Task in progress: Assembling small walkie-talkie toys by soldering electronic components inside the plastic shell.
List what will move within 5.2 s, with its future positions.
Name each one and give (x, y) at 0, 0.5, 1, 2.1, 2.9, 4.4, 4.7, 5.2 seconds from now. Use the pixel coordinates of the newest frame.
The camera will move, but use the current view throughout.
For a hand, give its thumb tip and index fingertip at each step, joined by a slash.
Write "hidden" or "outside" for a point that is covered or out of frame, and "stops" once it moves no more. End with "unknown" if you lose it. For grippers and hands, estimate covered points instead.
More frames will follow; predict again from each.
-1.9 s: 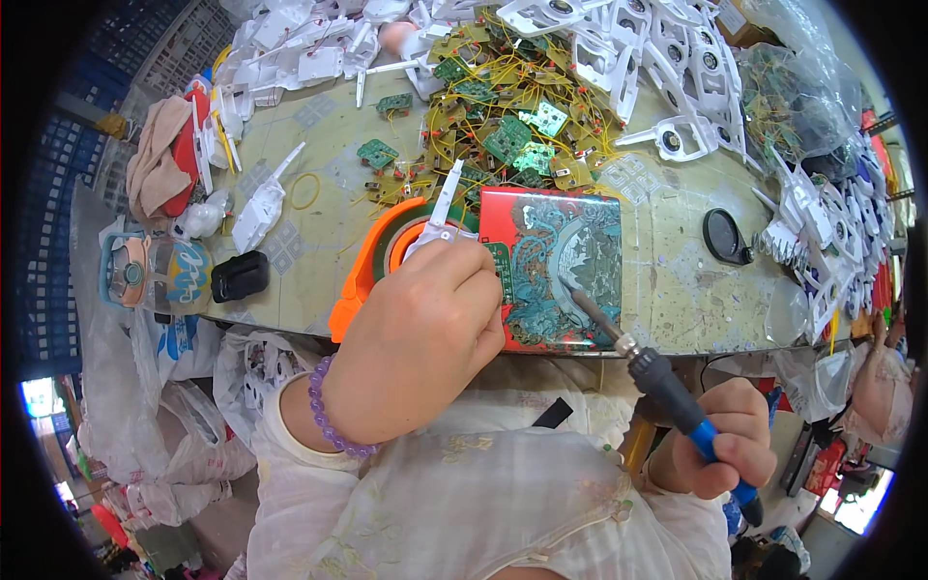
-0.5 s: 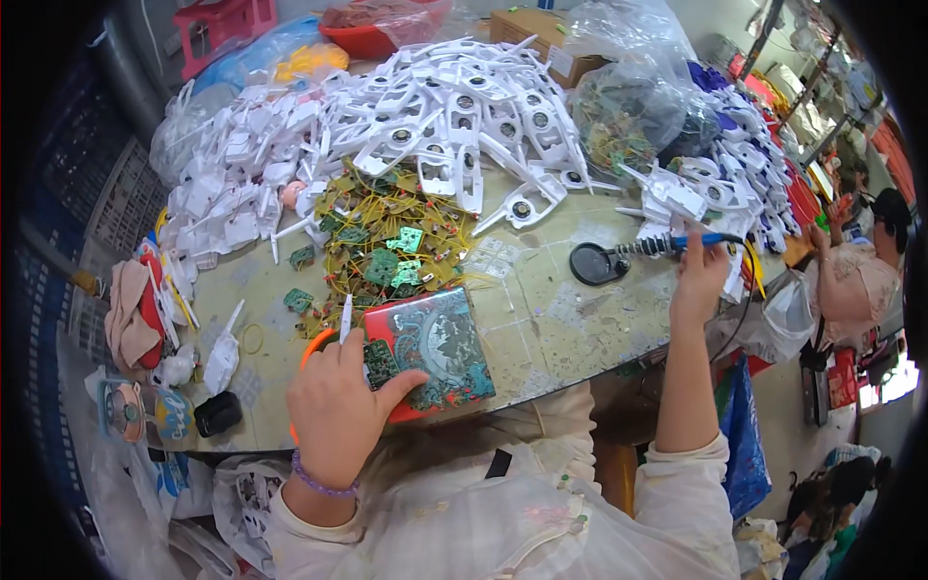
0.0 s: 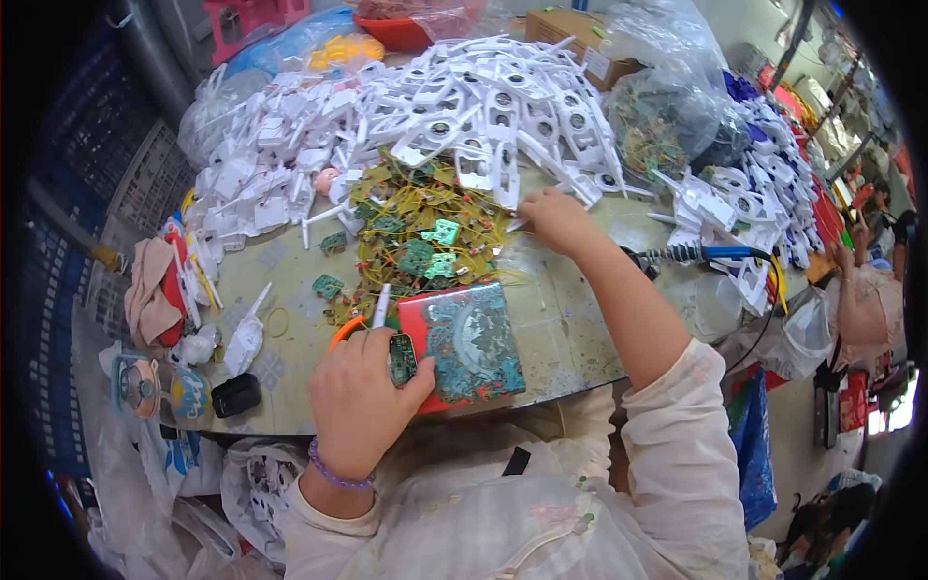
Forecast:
blue and black soldering iron: (696, 254) (696, 254) (696, 254) (696, 254) (696, 254) (707, 327) (601, 368) (580, 365)
white walkie-talkie back shell: (380, 319) (375, 386) (365, 298) stops
green circuit board with yellow wires: (402, 358) (381, 363) (389, 383) (325, 382) hidden hidden hidden hidden
white front shell with speaker: (534, 215) (517, 237) (490, 367) (490, 367) (490, 367) (490, 367) (472, 337) (473, 331)
left hand: (424, 361)/(387, 339) (417, 387)/(366, 322) (417, 403)/(326, 317) (371, 392)/(314, 356) (400, 366)/(395, 348) (426, 336)/(428, 328) (439, 339)/(437, 333) (442, 341)/(440, 335)
right hand: (535, 218)/(527, 214) (551, 162)/(545, 157) (358, 357)/(349, 317) (398, 362)/(380, 357) (421, 364)/(420, 351) (771, 362)/(766, 334) (667, 417)/(678, 364) (621, 414)/(643, 362)

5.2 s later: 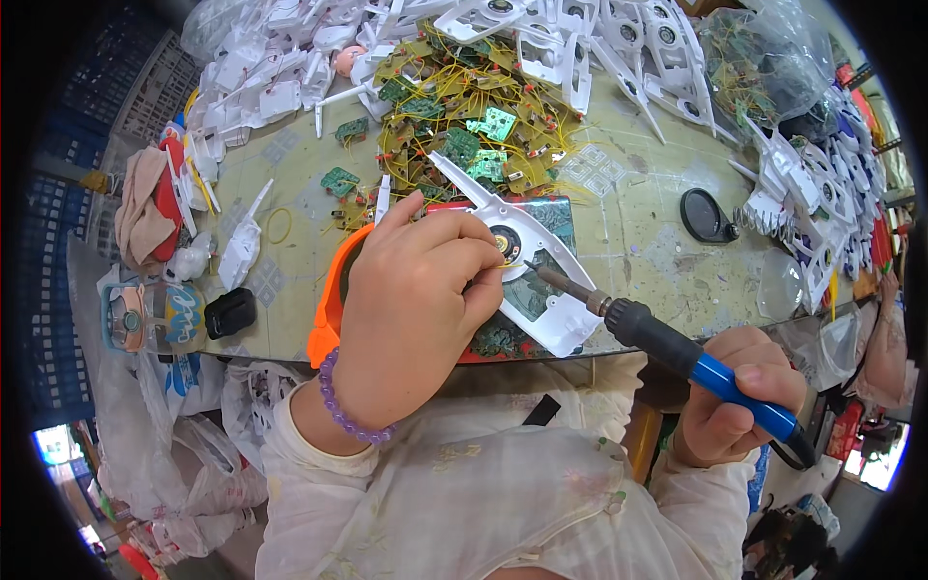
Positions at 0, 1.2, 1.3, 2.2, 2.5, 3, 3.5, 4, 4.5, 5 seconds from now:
blue and black soldering iron: (667, 345) (644, 338) (639, 346) (641, 367) (710, 301) (630, 246) (668, 289) (651, 360) (641, 359) (639, 365)
white front shell with speaker: (529, 271) (529, 271) (529, 271) (529, 271) (529, 271) (512, 278) stops
left hand: (487, 270)/(485, 261) (486, 265)/(482, 258) (491, 265)/(487, 260) (491, 262)/(488, 259) (490, 263)/(485, 260) (440, 276)/(451, 263) (465, 278)/(461, 274) stops
right hand: (708, 435)/(747, 371) (689, 455)/(724, 376) (662, 454)/(707, 393) (650, 467)/(692, 423) (762, 405)/(774, 348) (666, 324)/(673, 270) (720, 373)/(730, 319) (709, 433)/(714, 381) (695, 428)/(704, 378) (680, 439)/(691, 395)

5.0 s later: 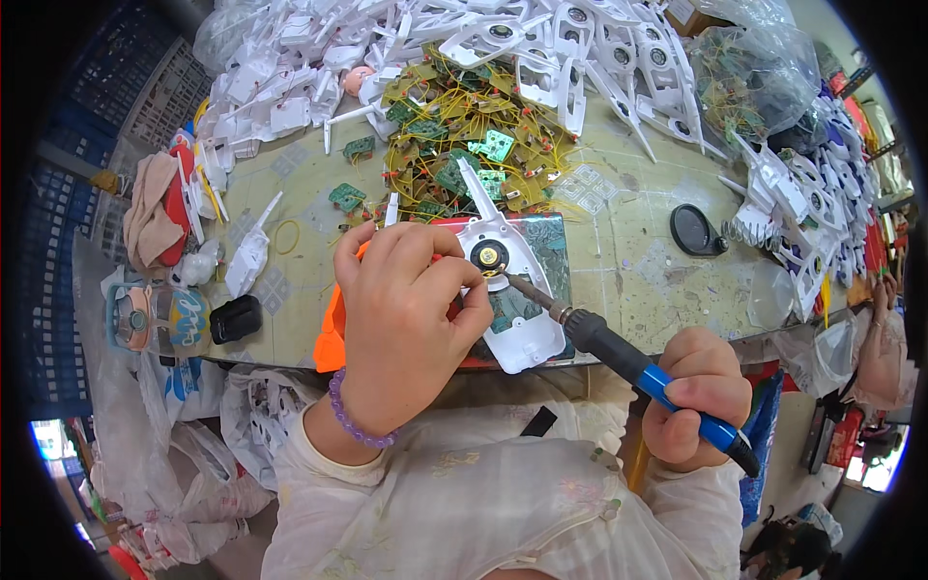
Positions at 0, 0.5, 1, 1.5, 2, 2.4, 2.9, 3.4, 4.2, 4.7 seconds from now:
blue and black soldering iron: (621, 355) (620, 351) (631, 354) (750, 328) (833, 275) (772, 233) stops
white walkie-talkie back shell: (392, 209) (392, 209) (392, 209) (392, 209) (392, 209) (392, 209) (392, 209) (373, 366) (273, 447) hidden
white front shell with speaker: (508, 291) (508, 291) (508, 291) (508, 291) (508, 291) (508, 291) (483, 274) (402, 328) (280, 447) hidden
left hand: (465, 287)/(463, 284) (465, 289)/(461, 289) (467, 287)/(463, 291) (476, 284)/(471, 281) (388, 284)/(385, 256) (352, 283)/(359, 255) (386, 282)/(396, 259) (358, 321)/(363, 301) (225, 405)/(232, 380) (234, 420)/(222, 430)
right hand: (666, 431)/(676, 392) (660, 406)/(674, 375) (684, 424)/(689, 384) (799, 399)/(791, 370) (875, 291)/(866, 289) (792, 236)/(786, 246) (513, 343)/(555, 286) (421, 416)/(386, 403) (494, 439)/(484, 440) (502, 408)/(493, 408)

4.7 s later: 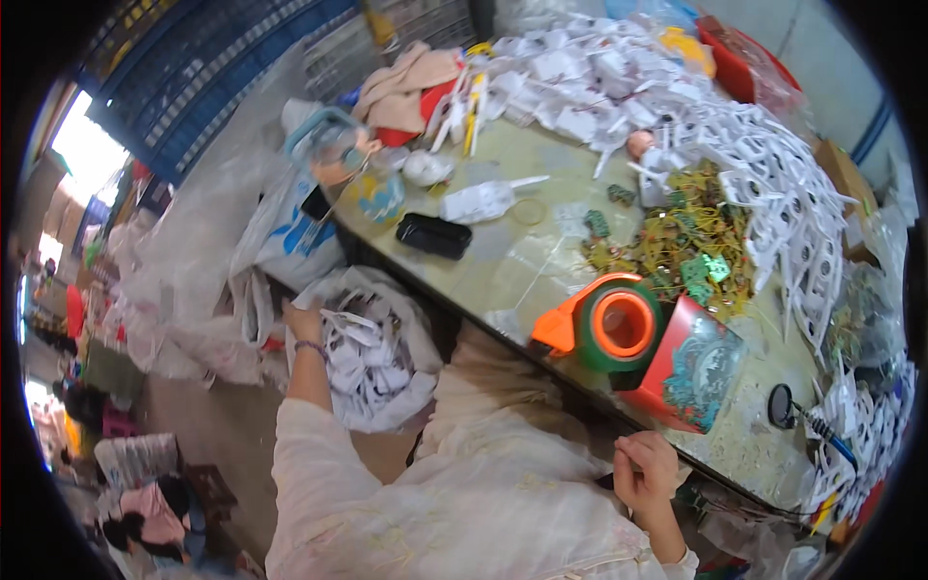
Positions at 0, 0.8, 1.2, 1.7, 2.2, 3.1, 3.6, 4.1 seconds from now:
white walkie-talkie back shell: hidden (599, 127) (601, 136) (605, 290) (601, 338) (618, 348) (664, 327) (664, 327)
white front shell with speaker: hidden hidden hidden (785, 276) (777, 317) (779, 338) stops
green circuit board with yellow wires: hidden hidden hidden hidden hidden (709, 256) (714, 334) (716, 330)
left hand: (302, 305)/(280, 304) (584, 155)/(575, 153) (538, 101)/(539, 106) (592, 174)/(606, 173) (629, 245)/(624, 202) (587, 404)/(636, 308) (696, 353)/(738, 266) (688, 330)/(704, 316)
right hand: (618, 449)/(622, 444) (705, 433)/(711, 428) (728, 401)/(735, 397) (765, 271)/(771, 265) (743, 340)/(756, 324) (710, 265)/(713, 243) (720, 346)/(719, 327) (721, 348)/(731, 329)

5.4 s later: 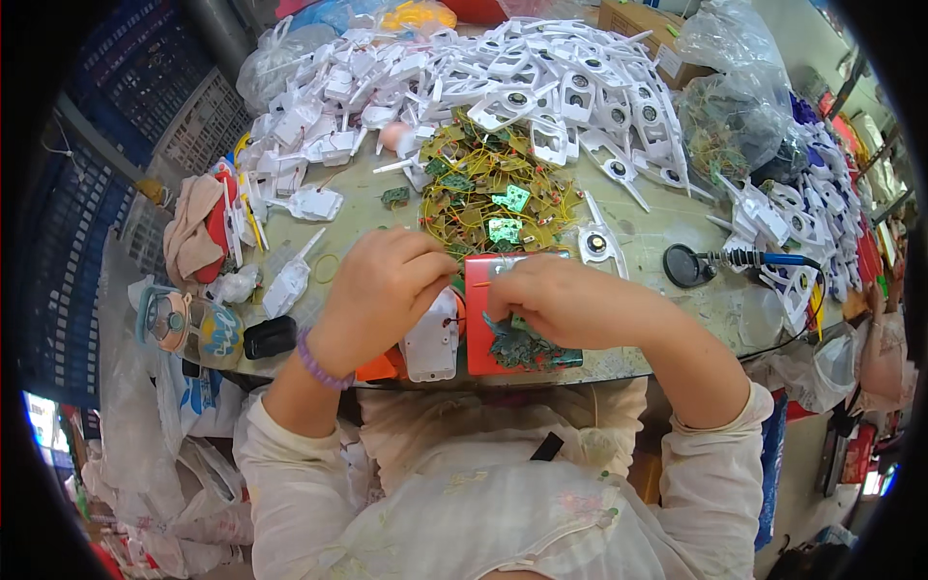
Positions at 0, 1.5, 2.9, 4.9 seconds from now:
blue and black soldering iron: (757, 258) (757, 258) (757, 258) (779, 273)
green circuit board with yellow wires: (500, 307) (509, 307) (520, 303) (514, 315)
left hand: (444, 286)/(450, 273) (489, 342)/(491, 317) (496, 347)/(495, 341) (490, 350)/(489, 343)
right hand: (528, 309)/(507, 309) (519, 343)/(520, 322) (530, 318)/(519, 282) (820, 272)/(812, 274)

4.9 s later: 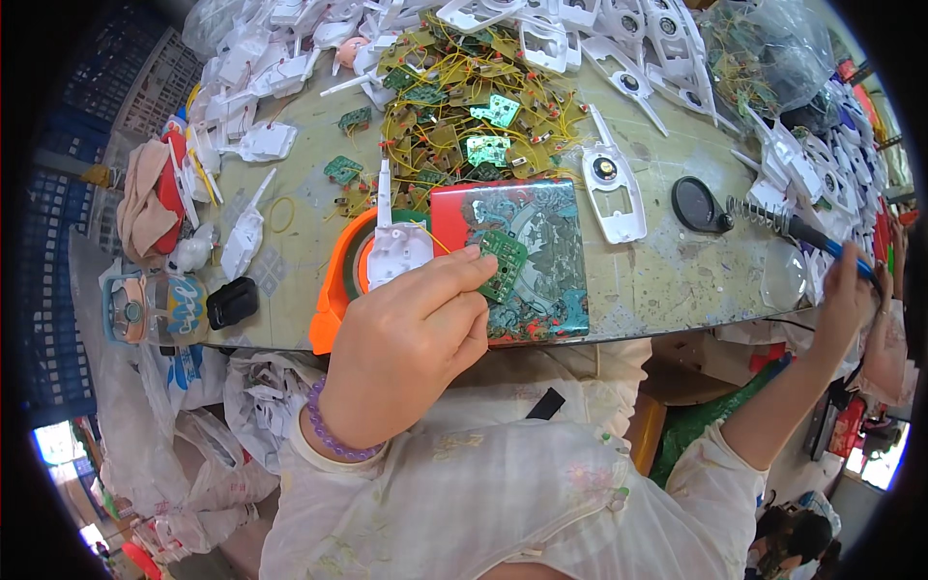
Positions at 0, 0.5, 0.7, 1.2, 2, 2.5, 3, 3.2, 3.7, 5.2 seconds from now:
blue and black soldering iron: (806, 233) (718, 374) (667, 369) (652, 387) (639, 387) (642, 373) (654, 337) (652, 360) (633, 392) (602, 409)
left hand: (471, 311)/(469, 305) (473, 315)/(471, 305) (473, 319)/(472, 306) stops
right hand: (851, 247)/(840, 245) (811, 416)/(788, 383) (761, 438)/(744, 384) (734, 463)/(719, 412) (706, 487)/(708, 419) (713, 475)/(710, 397) (770, 363)/(743, 333) (749, 426)/(733, 373) (691, 492)/(697, 434) (629, 504)/(647, 471)

